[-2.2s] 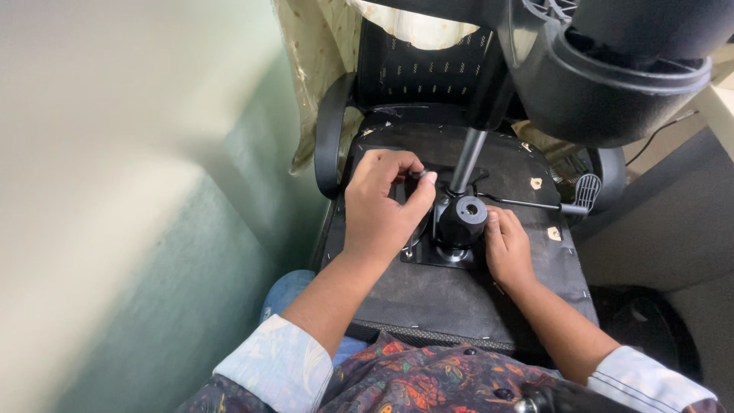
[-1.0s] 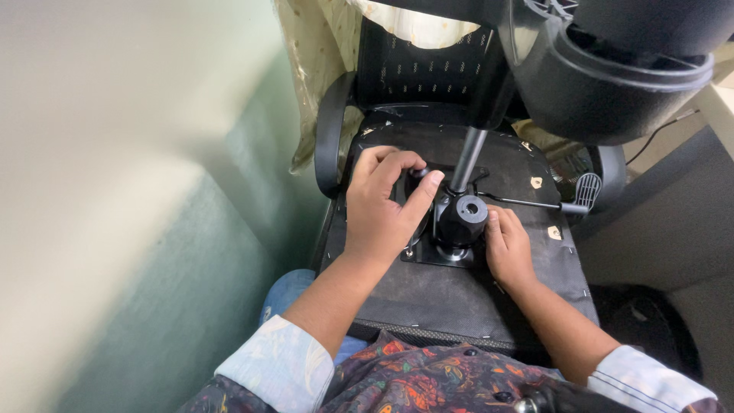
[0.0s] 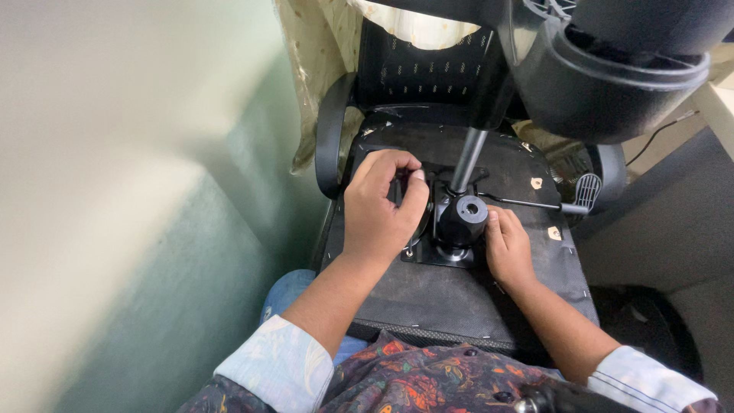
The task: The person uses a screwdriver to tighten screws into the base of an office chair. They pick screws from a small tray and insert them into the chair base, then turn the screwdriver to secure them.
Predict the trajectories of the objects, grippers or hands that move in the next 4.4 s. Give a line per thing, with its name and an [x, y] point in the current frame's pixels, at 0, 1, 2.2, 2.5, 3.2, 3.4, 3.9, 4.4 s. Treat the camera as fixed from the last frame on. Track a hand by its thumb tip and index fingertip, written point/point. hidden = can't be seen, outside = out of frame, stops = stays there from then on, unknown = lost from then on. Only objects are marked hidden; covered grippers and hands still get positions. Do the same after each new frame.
left hand: [418, 172]/[414, 167] [438, 182]/[413, 153] [416, 174]/[414, 162] [429, 178]/[412, 164] [424, 172]/[418, 162] [437, 179]/[418, 163] [431, 177]/[415, 165] [423, 174]/[407, 165]

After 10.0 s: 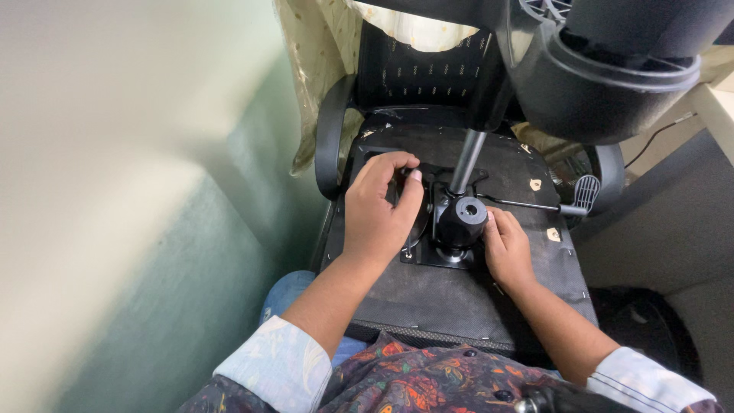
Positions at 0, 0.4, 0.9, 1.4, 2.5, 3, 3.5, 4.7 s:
black-handled screwdriver: [405, 184] [400, 190] [406, 189] [409, 186] [430, 190] [438, 193] [436, 207] [434, 215]
left hand: [415, 175]/[412, 165] [421, 181]/[417, 173] [433, 188]/[414, 173] [420, 181]/[429, 167] [443, 188]/[440, 170] [432, 192]/[425, 177] [393, 262]/[389, 252] [399, 267]/[401, 260]
right hand: [488, 217]/[481, 212] [488, 217]/[481, 211] [488, 217]/[480, 212] [487, 218]/[481, 212] [500, 193]/[492, 189] [451, 187]/[435, 173] [458, 191]/[445, 176] [440, 203]/[445, 188]

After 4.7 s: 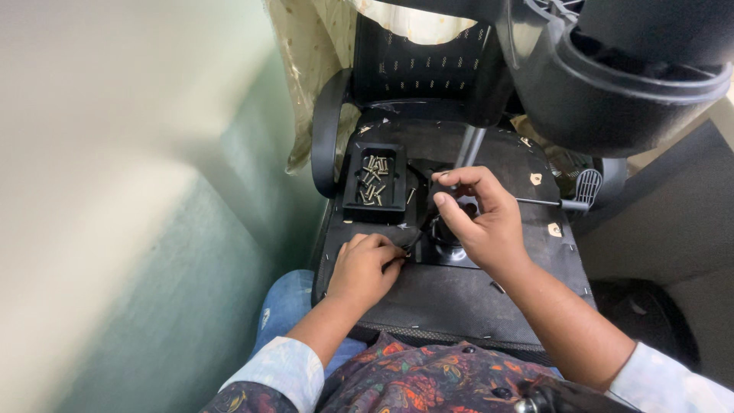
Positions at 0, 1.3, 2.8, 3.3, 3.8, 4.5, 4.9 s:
black-handled screwdriver: [434, 211] [424, 210] [510, 203] [514, 207] stops
right hand: [439, 198]/[444, 183] [423, 193]/[432, 179] [534, 201]/[554, 193] [539, 205]/[546, 204] stops

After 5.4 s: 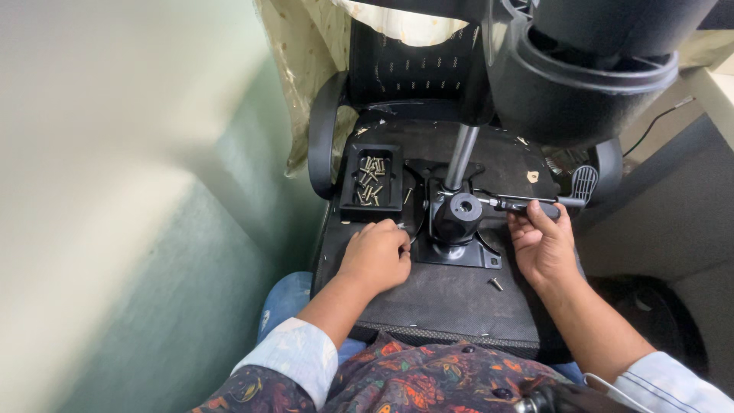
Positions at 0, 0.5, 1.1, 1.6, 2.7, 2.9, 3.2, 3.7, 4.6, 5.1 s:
left hand: [404, 254]/[402, 253] [405, 251]/[405, 256] [387, 191]/[385, 172] [395, 171]/[383, 167] [377, 185]/[381, 170] [381, 184]/[381, 175] [383, 182]/[381, 172] [385, 191]/[389, 184] [479, 204]/[473, 195] [482, 216]/[480, 190]

